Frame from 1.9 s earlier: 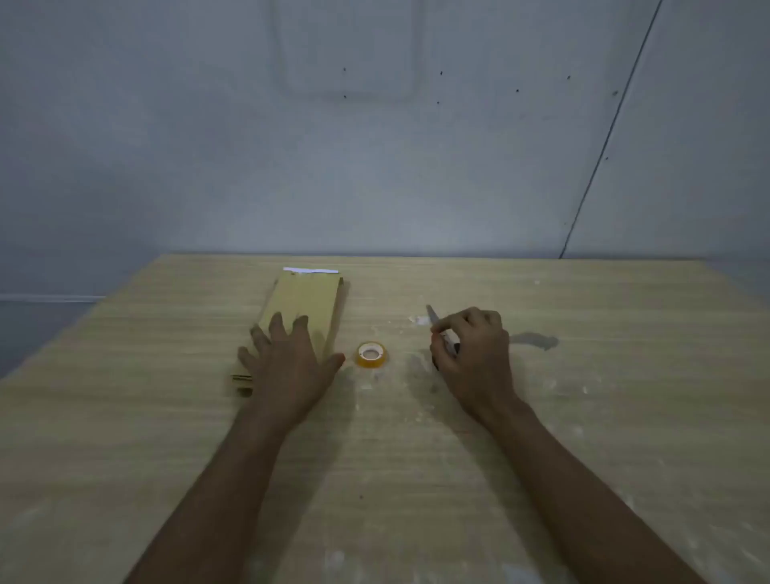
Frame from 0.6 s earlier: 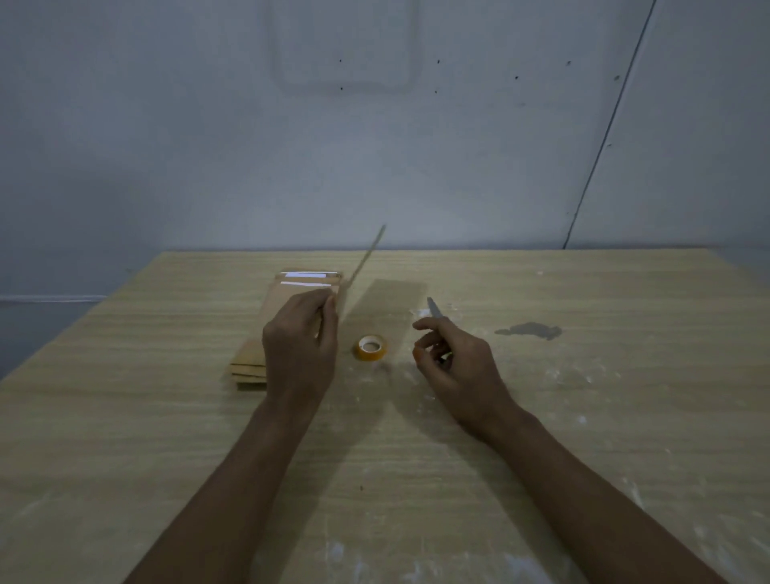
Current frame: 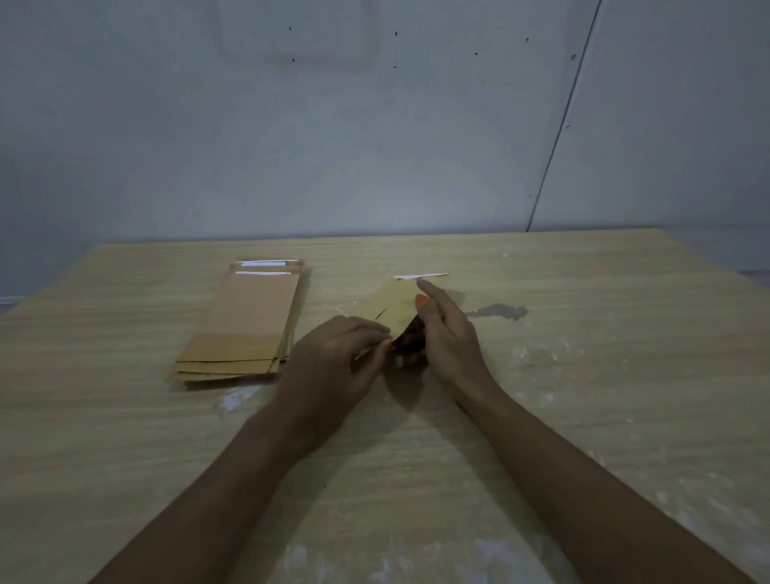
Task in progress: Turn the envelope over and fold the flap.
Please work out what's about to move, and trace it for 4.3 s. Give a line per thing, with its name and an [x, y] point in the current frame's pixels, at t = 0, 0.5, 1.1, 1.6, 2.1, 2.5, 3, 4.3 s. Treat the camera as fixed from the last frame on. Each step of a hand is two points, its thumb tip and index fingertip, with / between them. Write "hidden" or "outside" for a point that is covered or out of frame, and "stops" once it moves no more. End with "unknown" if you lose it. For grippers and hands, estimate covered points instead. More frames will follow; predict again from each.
yellow-brown paper envelope: [391, 308] [394, 335] [374, 392] [388, 434] [378, 450] [380, 446] [375, 449] [367, 455]
left hand: [385, 342]/[389, 335] [369, 324]/[364, 298] [329, 312]/[330, 296] [354, 328]/[366, 320] [361, 335]/[375, 335] [364, 334]/[378, 334] [369, 337]/[384, 337] [370, 341]/[384, 343]
right hand: [421, 297]/[416, 275] [425, 319]/[427, 280] [390, 357]/[383, 293] [393, 338]/[393, 314] [387, 341]/[398, 331] [392, 337]/[401, 329] [387, 346]/[402, 334] [385, 352]/[400, 363]

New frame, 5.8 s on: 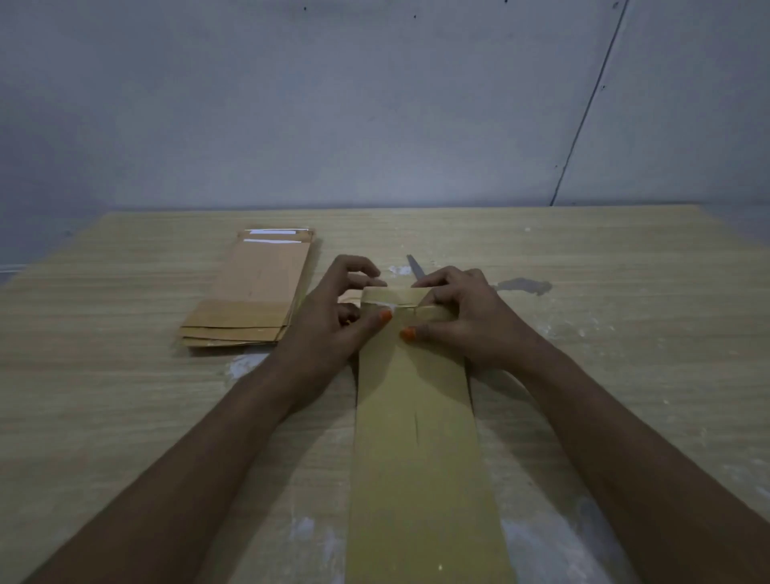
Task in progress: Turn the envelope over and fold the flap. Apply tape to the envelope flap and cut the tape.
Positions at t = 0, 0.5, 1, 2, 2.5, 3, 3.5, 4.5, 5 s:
yellow-brown paper envelope: [416, 427] [429, 444] [425, 462] [428, 429] [419, 428] [423, 445] [415, 450] [412, 438] [435, 412]
left hand: [388, 310]/[381, 279] [387, 337]/[381, 335] [393, 346]/[387, 354] [384, 317]/[393, 313] [380, 306]/[390, 290] [378, 287]/[389, 311] [400, 323]/[390, 319] [361, 310]/[358, 295] [363, 334]/[355, 302]
right hand: [400, 335]/[412, 317] [402, 337]/[412, 325] [401, 336]/[414, 324] [414, 313]/[414, 293] [425, 301]/[412, 290] [432, 301]/[416, 320] [399, 319]/[403, 297] [420, 320]/[408, 318] [438, 307]/[421, 302]

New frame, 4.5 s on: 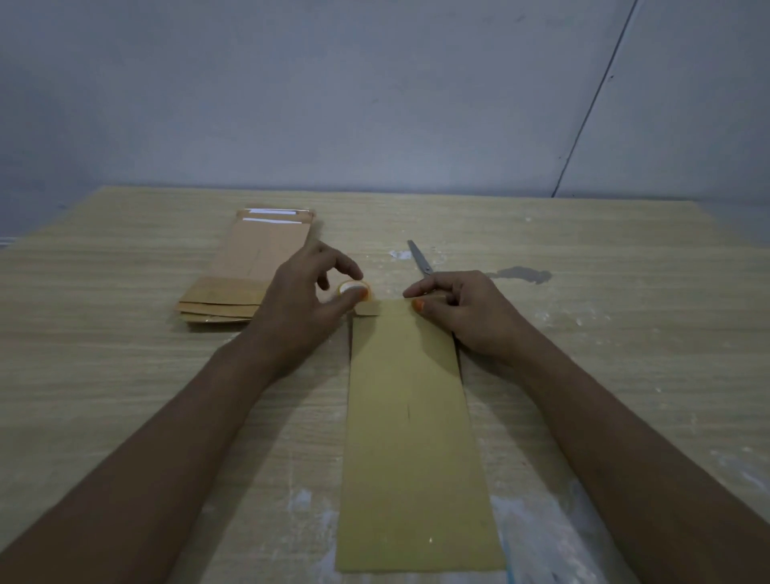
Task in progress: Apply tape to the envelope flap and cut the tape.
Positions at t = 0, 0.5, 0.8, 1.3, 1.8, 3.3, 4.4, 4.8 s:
yellow-brown paper envelope: [409, 418] [432, 393] [432, 414] stops
small yellow tape roll: [354, 290] [355, 291] [355, 288] [401, 283] [391, 280] [402, 281] [425, 294] [416, 294]
left hand: [361, 291]/[359, 275] [363, 315]/[355, 284] [342, 291]/[349, 285] [376, 280]/[380, 272] [370, 272]/[351, 242] [402, 289]/[401, 286] [433, 279]/[415, 303] [434, 294]/[408, 309]
right hand: [420, 303]/[408, 301] [438, 291]/[422, 286] [426, 304]/[416, 300] [401, 292]/[393, 270] [392, 287]/[394, 286] [410, 266]/[416, 268] [452, 298]/[461, 306] [459, 307]/[464, 313]

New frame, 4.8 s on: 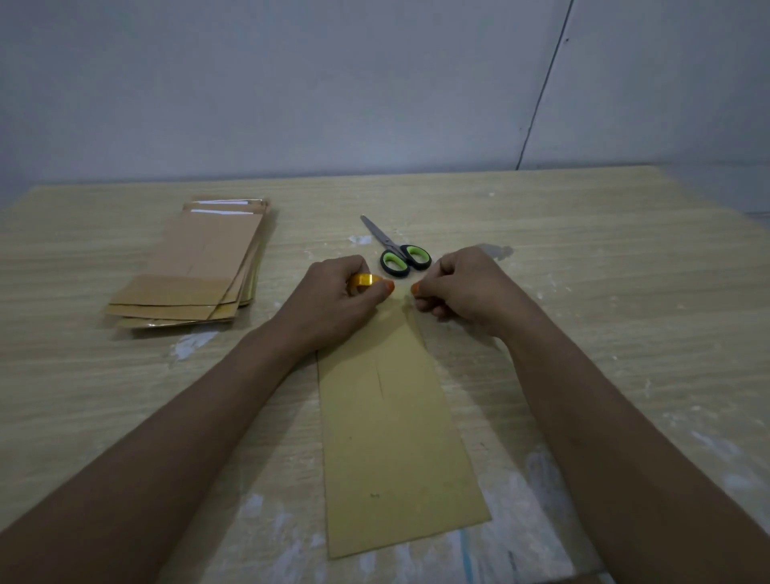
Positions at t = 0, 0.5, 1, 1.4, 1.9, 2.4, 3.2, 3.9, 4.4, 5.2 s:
small yellow tape roll: [367, 282] [358, 283] [364, 286] [365, 284] [365, 286] [363, 284] [355, 284] [358, 291] [336, 286] [324, 287]
left hand: [390, 280]/[365, 297] [384, 268]/[370, 296] [390, 280]/[370, 302] [390, 280]/[383, 297] [390, 284]/[382, 301] [387, 274]/[376, 297] [377, 281]/[365, 301] [364, 271]/[361, 294] [368, 270]/[337, 301] [355, 281]/[318, 310]
right hand: [419, 290]/[423, 296] [419, 298]/[422, 298] [418, 296]/[423, 298] [418, 295]/[424, 298] [409, 292]/[441, 264] [405, 274]/[415, 285] [405, 282]/[411, 276] [401, 313]/[392, 293] [389, 312]/[381, 274] [364, 325]/[359, 283]

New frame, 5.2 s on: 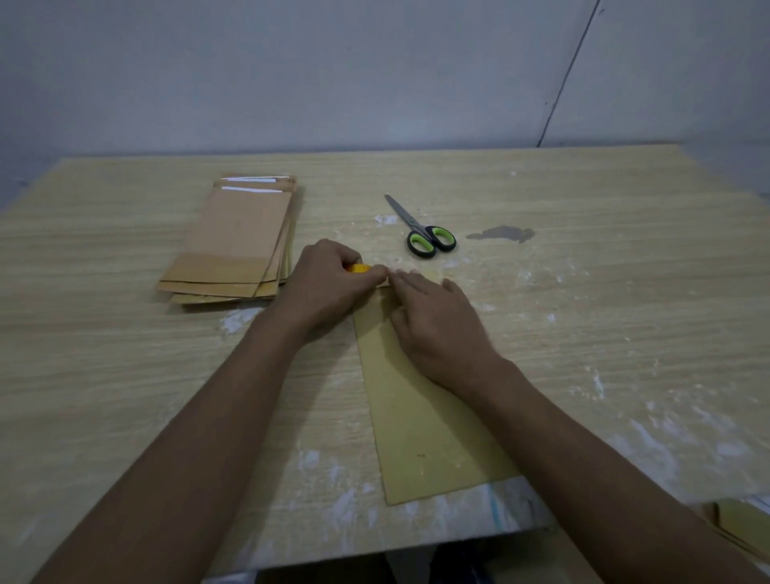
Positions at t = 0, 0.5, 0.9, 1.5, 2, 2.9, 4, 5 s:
small yellow tape roll: [359, 269] [345, 269] [334, 270] [331, 271] [321, 269] [318, 273] [328, 285] [328, 286]
scissors with black and green handles: [420, 229] [420, 229] [420, 229] [420, 229] [420, 229] [420, 229] [419, 226] [402, 345]
left hand: [388, 264]/[352, 289] [373, 265]/[336, 286] [359, 263]/[341, 285] [360, 274]/[334, 283] [345, 270]/[315, 285] [347, 266]/[313, 291] [334, 269]/[313, 296] [334, 267]/[311, 294]
right hand: [396, 305]/[390, 264] [389, 309]/[390, 269] [384, 309]/[384, 268] [376, 313]/[376, 271] [373, 315]/[374, 272] [374, 318]/[378, 270] [418, 237]/[438, 233] [399, 368]/[449, 364]

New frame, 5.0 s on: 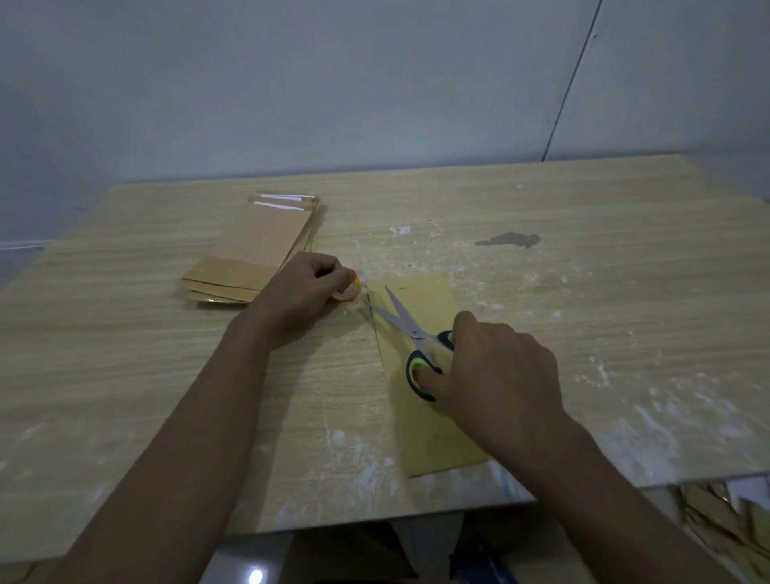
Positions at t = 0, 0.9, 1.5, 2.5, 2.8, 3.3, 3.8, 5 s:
small yellow tape roll: [349, 288] [346, 287] [343, 253] [355, 232] [381, 222] [385, 242] stops
scissors with black and green handles: [417, 335] [395, 316] [387, 322] [430, 235] [430, 237] [428, 233] stops
left hand: [354, 269]/[334, 295] [352, 271]/[340, 291] [343, 243]/[343, 265] [349, 228]/[356, 233] [375, 215]/[382, 227] [376, 228]/[381, 239] [379, 229]/[384, 239] [388, 249]/[378, 256]
right hand: [415, 354]/[460, 349] [406, 318]/[426, 314] [377, 339]/[425, 322] [435, 245]/[443, 246] [442, 241]/[449, 247] [441, 241]/[440, 239] [420, 257]/[414, 253] [403, 271]/[407, 270]

